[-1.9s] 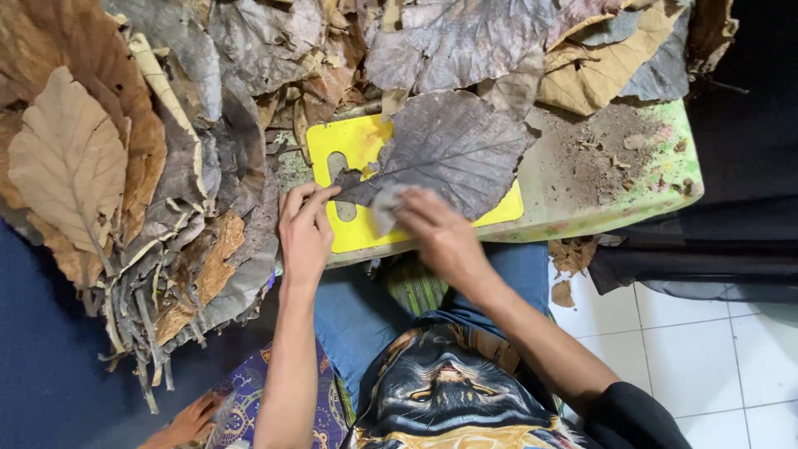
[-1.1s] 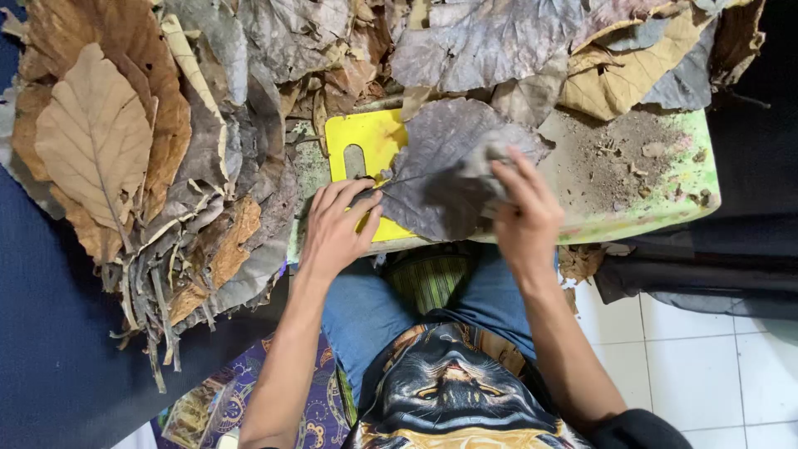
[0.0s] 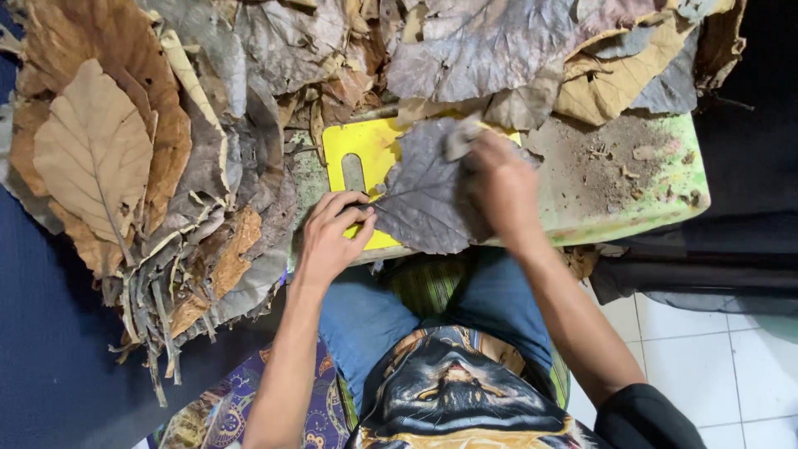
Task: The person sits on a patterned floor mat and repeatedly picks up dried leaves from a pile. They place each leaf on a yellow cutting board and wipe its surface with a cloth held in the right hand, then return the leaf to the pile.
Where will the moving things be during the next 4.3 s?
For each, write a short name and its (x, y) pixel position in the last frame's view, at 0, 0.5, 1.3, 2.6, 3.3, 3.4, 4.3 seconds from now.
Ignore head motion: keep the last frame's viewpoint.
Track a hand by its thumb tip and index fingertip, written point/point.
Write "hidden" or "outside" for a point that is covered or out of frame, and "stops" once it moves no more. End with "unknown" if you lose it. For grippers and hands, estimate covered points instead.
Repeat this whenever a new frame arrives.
grey wiping cloth: (463, 137) (403, 176) (512, 144) (506, 135) (505, 126) (506, 125) (521, 121)
broad dark grey leaf: (439, 187) (459, 182) (439, 182) (83, 72) (80, 99) stops
left hand: (370, 215)/(366, 219) (369, 215)/(364, 220) (359, 230)/(370, 200) (55, 249)/(19, 215) (217, 71)/(185, 20) (238, 21)/outside outside
right hand: (485, 173)/(468, 152) (432, 196)/(414, 180) (531, 164)/(511, 140) (514, 155)/(511, 132) (525, 157)/(513, 127) (527, 154)/(515, 125) (539, 151)/(530, 122)

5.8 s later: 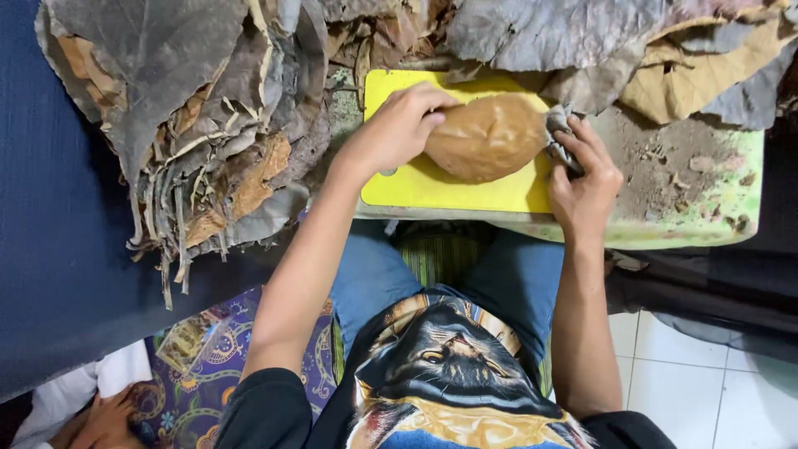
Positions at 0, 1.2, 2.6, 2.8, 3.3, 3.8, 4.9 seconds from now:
grey wiping cloth: (560, 130) (563, 148) (518, 145) (413, 165) (451, 153) (554, 148) (533, 167)
small golden-brown oval leaf: (486, 137) (477, 155) (470, 148) (490, 148) (499, 145) (485, 149) (478, 145)
left hand: (437, 115)/(455, 106) (389, 158)/(409, 160) (387, 160)/(410, 159) (387, 161)/(403, 162) (389, 163)/(409, 161) stops
right hand: (559, 151)/(556, 134) (562, 187)/(560, 157) (519, 179)/(515, 148) (426, 192)/(419, 172) (476, 188)/(462, 149) (548, 175)/(542, 152) (545, 201)/(535, 175)

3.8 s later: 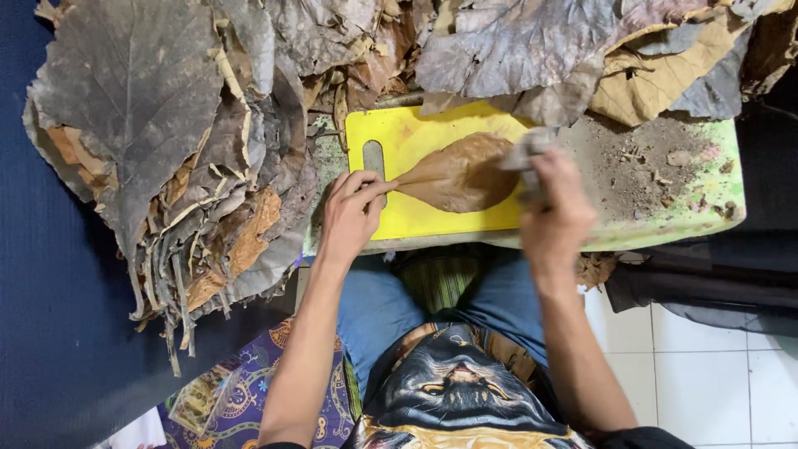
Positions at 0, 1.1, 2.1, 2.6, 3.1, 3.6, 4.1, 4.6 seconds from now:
grey wiping cloth: (530, 155) (514, 173) (400, 176) (455, 152) (501, 132) (509, 135) (528, 144) (527, 148)
small golden-brown oval leaf: (461, 173) (459, 172) (469, 173) (455, 178) (456, 181) (456, 178) (442, 170) (449, 191)
right hand: (529, 181)/(519, 161) (531, 204)/(517, 181) (412, 198)/(399, 185) (466, 177)/(451, 158) (508, 164)/(494, 145) (521, 164)/(503, 147) (533, 176)/(519, 152) (534, 182)/(519, 155)

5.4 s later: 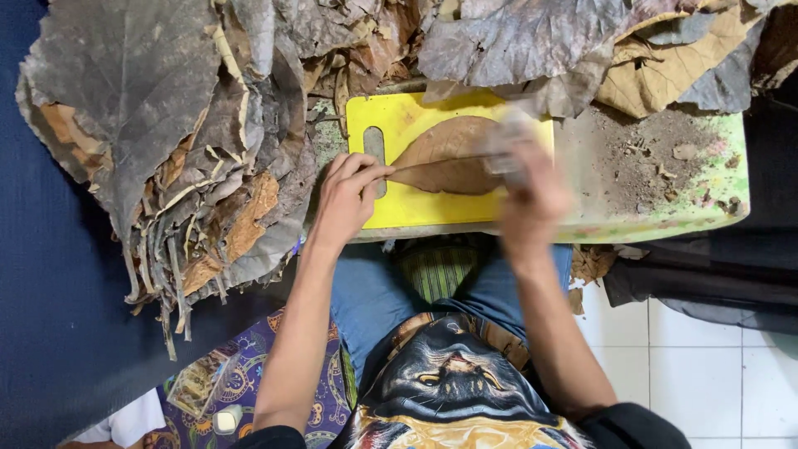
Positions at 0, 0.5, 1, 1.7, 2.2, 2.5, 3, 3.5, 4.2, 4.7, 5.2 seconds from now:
grey wiping cloth: (507, 143) (537, 146) (487, 157) (506, 151) (447, 166) (500, 149) (532, 149) (494, 156) (523, 121) (498, 135) (520, 142)
right hand: (498, 153)/(495, 142) (536, 177)/(534, 154) (490, 197)/(483, 167) (521, 184)/(500, 159) (460, 206)/(447, 178) (517, 186)/(495, 159) (532, 185)/(523, 162) (501, 193)/(493, 169) (526, 156)/(518, 132) (501, 170)/(497, 147) (541, 175)/(524, 147)

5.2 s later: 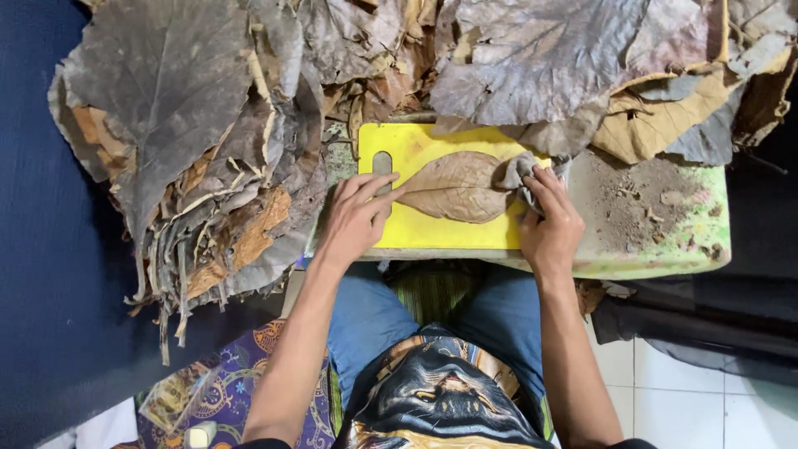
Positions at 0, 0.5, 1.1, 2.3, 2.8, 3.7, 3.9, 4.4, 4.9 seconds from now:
grey wiping cloth: (519, 175) (517, 176) (518, 175) (532, 177) (548, 180) (540, 175) (529, 176) (522, 172) (530, 173)
small golden-brown oval leaf: (456, 187) (456, 193) (446, 146) (184, 92) stops
large wrinkled purple-grey leaf: (539, 55) (539, 55) (539, 55) (539, 55) (589, 9) (584, 61) (632, 113) (447, 165) (442, 161)
left hand: (385, 204)/(407, 190) (407, 215)/(418, 185) (389, 175)/(395, 149) (359, 132)/(369, 90) (574, 124)/(608, 51) (577, 62)/(627, 25) (512, 107)/(556, 117) (372, 177)/(394, 139) (499, 236)/(483, 239)
right hand: (536, 206)/(522, 180) (539, 206)/(523, 180) (541, 205)/(524, 176) (530, 209)/(530, 182) (534, 205)/(534, 186) (528, 205)/(529, 176) (527, 207)/(525, 176) (517, 204)/(517, 179) (516, 196)/(517, 179)

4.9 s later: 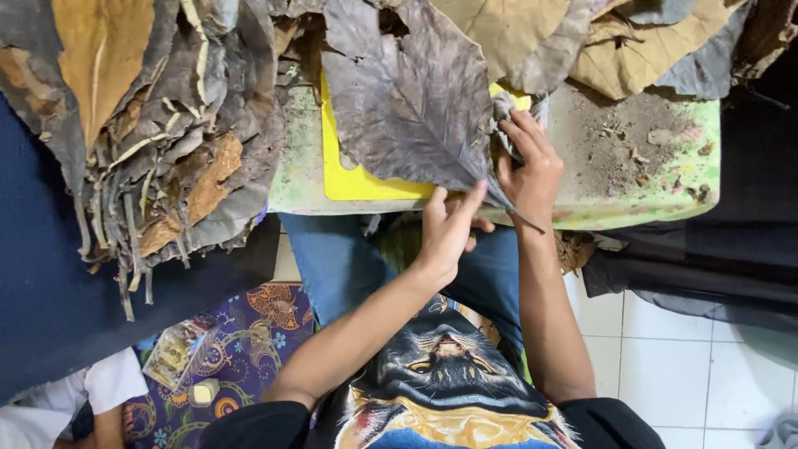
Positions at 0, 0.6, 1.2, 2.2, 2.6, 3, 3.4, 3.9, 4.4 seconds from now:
grey wiping cloth: (503, 110) hidden hidden (535, 171) stops
large wrinkled purple-grey leaf: (407, 102) (500, 102) (479, 111) (465, 115) (465, 110) (468, 111) (470, 110) (449, 116) (474, 117)
large smooth tan leaf: (514, 31) (514, 31) (514, 31) (514, 31) outside outside outside outside hidden
left hand: (478, 188)/(464, 193) (385, 170)/(385, 157) (384, 158)/(392, 139) (364, 150)/(373, 139) (363, 146)/(373, 135) (360, 142)/(376, 136) (361, 140)/(377, 135) (363, 150)/(374, 135) (381, 160)/(385, 139)
right hand: (499, 143)/(499, 124) (505, 167)/(506, 157) (522, 181)/(514, 161) outside outside unknown

